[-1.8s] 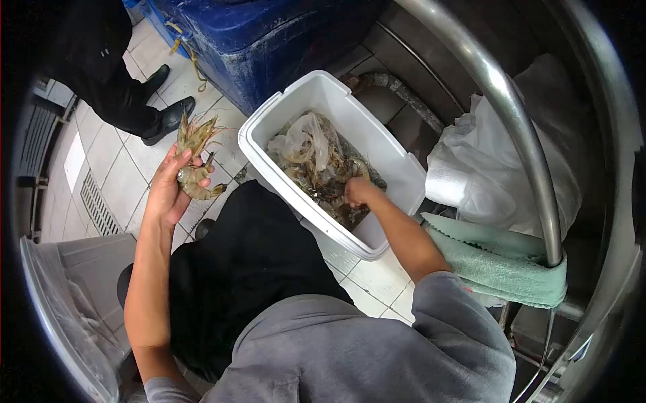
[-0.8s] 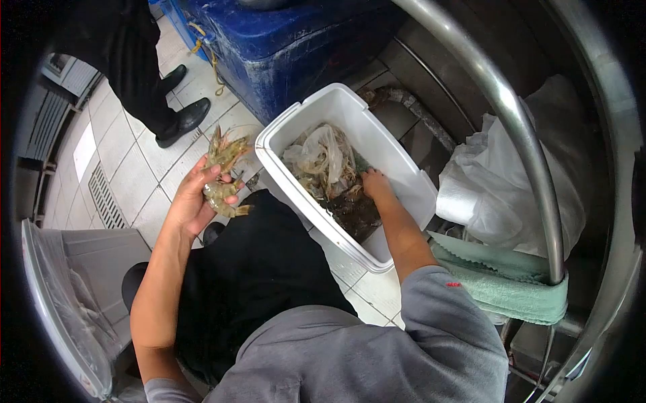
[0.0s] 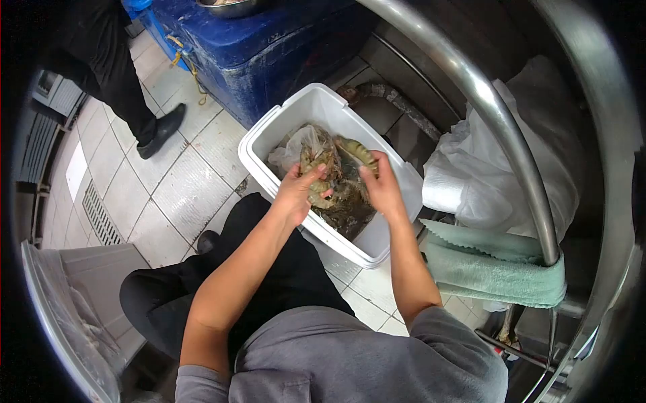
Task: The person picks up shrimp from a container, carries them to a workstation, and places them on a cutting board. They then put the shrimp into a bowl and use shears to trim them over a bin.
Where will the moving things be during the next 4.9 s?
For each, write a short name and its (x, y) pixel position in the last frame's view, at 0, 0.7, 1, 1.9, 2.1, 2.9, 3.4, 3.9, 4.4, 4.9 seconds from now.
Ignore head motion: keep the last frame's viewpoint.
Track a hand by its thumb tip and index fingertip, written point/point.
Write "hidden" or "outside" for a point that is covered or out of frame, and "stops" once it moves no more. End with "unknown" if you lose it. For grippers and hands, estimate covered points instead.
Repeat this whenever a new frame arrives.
bunch of raw shrimp: (320, 171) (294, 156) (208, 136) (132, 160) (132, 158) (132, 165) (127, 166) stops
left hand: (322, 165)/(318, 164) (294, 153)/(297, 140) (203, 131)/(211, 127) (118, 156)/(127, 150) (118, 155)/(127, 150) (119, 161)/(127, 155) (112, 164)/(120, 155) stops
right hand: (362, 167)/(367, 156) (366, 177)/(367, 165) (360, 194)/(359, 186) (348, 197)/(350, 193) (350, 195)/(353, 192) (336, 205)/(336, 199) (353, 194)/(355, 190) (351, 191)/(350, 185) (321, 218)/(315, 212) (326, 225)/(320, 220)

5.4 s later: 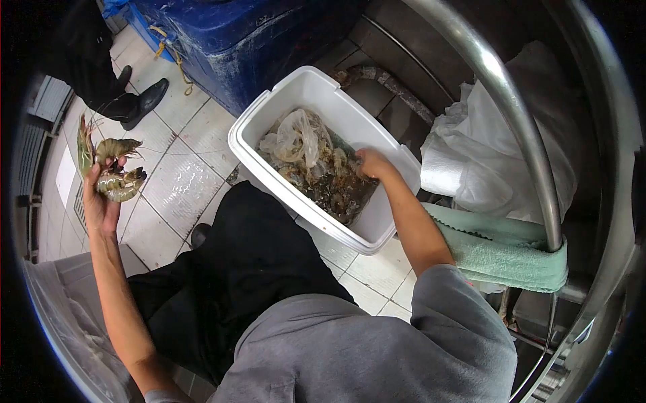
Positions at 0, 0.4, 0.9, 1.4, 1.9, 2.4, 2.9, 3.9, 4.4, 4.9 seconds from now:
bunch of raw shrimp: (113, 164) (111, 167) (108, 168) (111, 168) (115, 163) (117, 163) (136, 157) (189, 143) (178, 150) (185, 152)
left hand: (95, 165)/(103, 152) (93, 166)/(103, 156) (94, 168)/(102, 157) (96, 165)/(104, 155) (100, 160)/(108, 149) (102, 161)/(110, 151) (122, 154)/(133, 149) (188, 132)/(201, 123) (168, 135)/(179, 127) (180, 143)/(189, 135)
right hand: (359, 164)/(357, 156) (313, 180)/(307, 172) (301, 164)/(305, 149) (309, 170)/(312, 154) (333, 153)/(328, 156) (348, 143)/(330, 159) (347, 142)/(343, 155) (196, 173)/(199, 118) (214, 166)/(200, 122) (191, 165)/(182, 137)

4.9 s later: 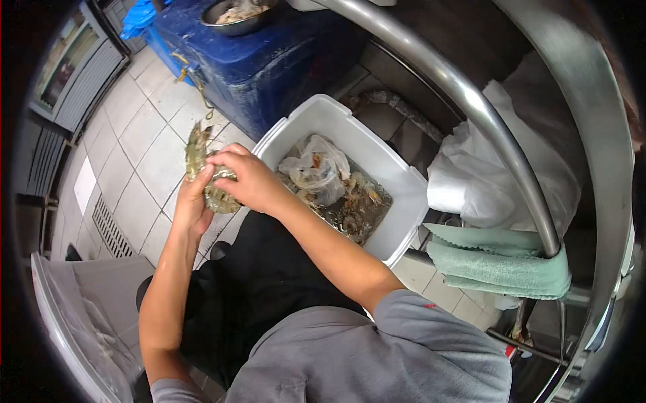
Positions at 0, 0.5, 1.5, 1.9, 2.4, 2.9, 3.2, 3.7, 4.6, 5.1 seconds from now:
bunch of raw shrimp: (212, 173) (181, 173) (121, 169) (125, 171) (122, 160) (124, 160) (117, 155) stops
white cooler lid: (338, 3) (338, 3) (338, 3) outside (404, 83) (352, 161) (359, 169) (348, 180) (338, 178) (333, 179)
left hand: (207, 165)/(214, 158) (169, 159)/(174, 159) (104, 160)/(111, 156) (108, 161)/(114, 159) (105, 152)/(112, 149) (109, 154)/(116, 150) (104, 150)/(112, 146) stops
right hand: (217, 184)/(210, 159) (242, 166)/(240, 145) (341, 22)/(345, 19) outside (445, 136)/(441, 124) (416, 206)/(408, 202) (426, 215)/(416, 207) (419, 215)/(417, 208) (384, 220)/(404, 197) (354, 146)/(377, 127)

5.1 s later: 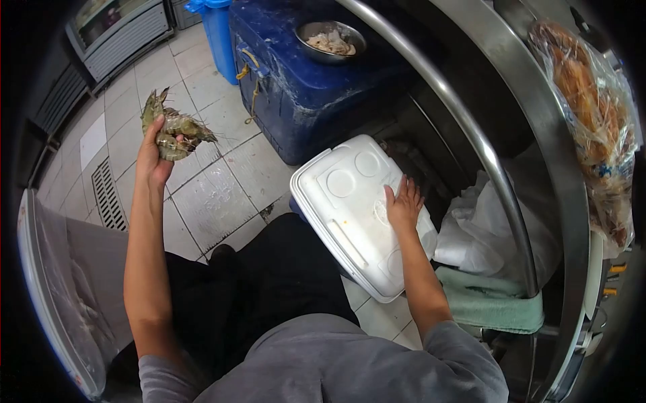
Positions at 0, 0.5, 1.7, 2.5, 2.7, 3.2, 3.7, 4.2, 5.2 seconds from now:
bunch of raw shrimp: (176, 130) (167, 108) hidden hidden hidden hidden hidden hidden hidden
white cooler lid: (365, 215) (342, 193) (342, 193) hidden hidden hidden hidden hidden hidden
small steel bowl of pale seafood pieces: (331, 42) (331, 42) (122, 20) hidden hidden hidden hidden hidden hidden
left hand: (162, 117)/(167, 116) (151, 97)/(161, 94) unknown
right hand: (386, 190)/(407, 178) (361, 46)/(346, 69) (135, 9)/(141, 16) unknown

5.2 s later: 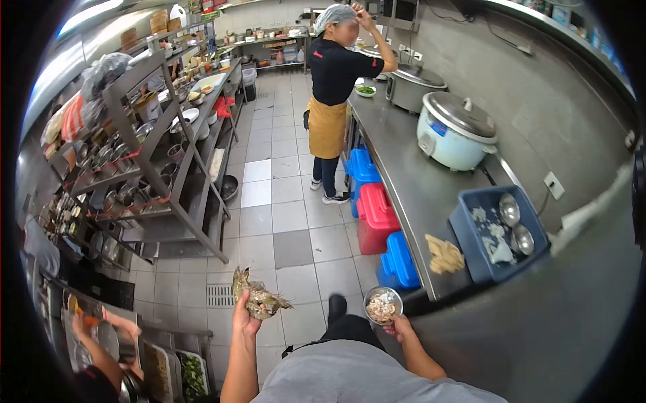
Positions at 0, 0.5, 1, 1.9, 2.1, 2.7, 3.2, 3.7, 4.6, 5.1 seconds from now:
bunch of raw shrimp: (258, 297) (230, 192) (224, 120) (224, 76) (223, 73) (210, 72) (212, 66) (210, 76) stops
small steel bowl of pale seafood pieces: (383, 305) (326, 176) (272, 132) (255, 75) (251, 70) (218, 64) (194, 78) (185, 76) stops
white round plate: hidden hidden hidden hidden hidden hidden hidden hidden (149, 53) (125, 72)
left hand: (246, 291)/(250, 288) (221, 185)/(226, 186) (220, 114)/(223, 115) (221, 73)/(223, 74) (221, 69)/(222, 71) (208, 69)/(208, 71) (210, 63)/(209, 66) (209, 73)/(207, 77) (167, 61)/(166, 65) (124, 74)/(124, 80)
right hand: (389, 316)/(387, 316) (339, 183)/(338, 186) (281, 137)/(281, 140) (260, 80)/(260, 82) (257, 74)/(256, 77) (221, 61)/(221, 63) (199, 72)/(200, 73) (213, 67)/(212, 68) (206, 64)/(205, 66) (216, 66)/(215, 69)

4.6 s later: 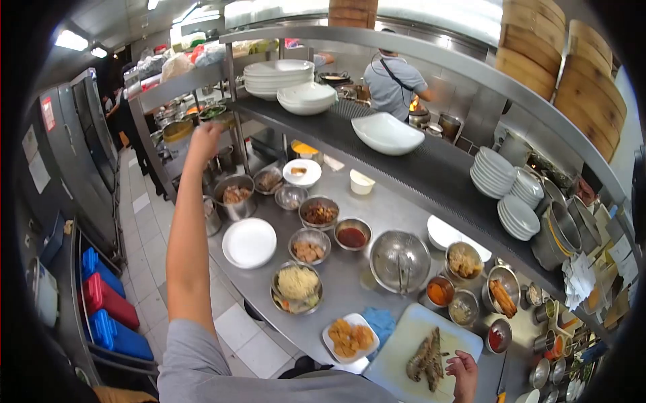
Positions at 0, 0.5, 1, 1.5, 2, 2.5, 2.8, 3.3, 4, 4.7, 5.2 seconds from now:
white round plate: (279, 68) (281, 67) (271, 66) (235, 84) (446, 357) (529, 349) (525, 329) stops
left hand: (220, 128)/(222, 134) (260, 69)/(253, 79) (237, 53)/(243, 60) (186, 83)/(191, 79) (389, 349)/(385, 336) (472, 391)/(470, 383) (431, 399)/(426, 390) (415, 398)/(409, 393) (435, 366)/(429, 347) (443, 378)/(444, 349) (442, 356)/(430, 342)
right hand: (460, 359)/(459, 353) (441, 391)/(441, 388) outside (434, 401)/outside (466, 388)/(456, 377) (531, 369)/(529, 364) (525, 345)/(520, 343) (501, 369)/(497, 366) outside outside outside

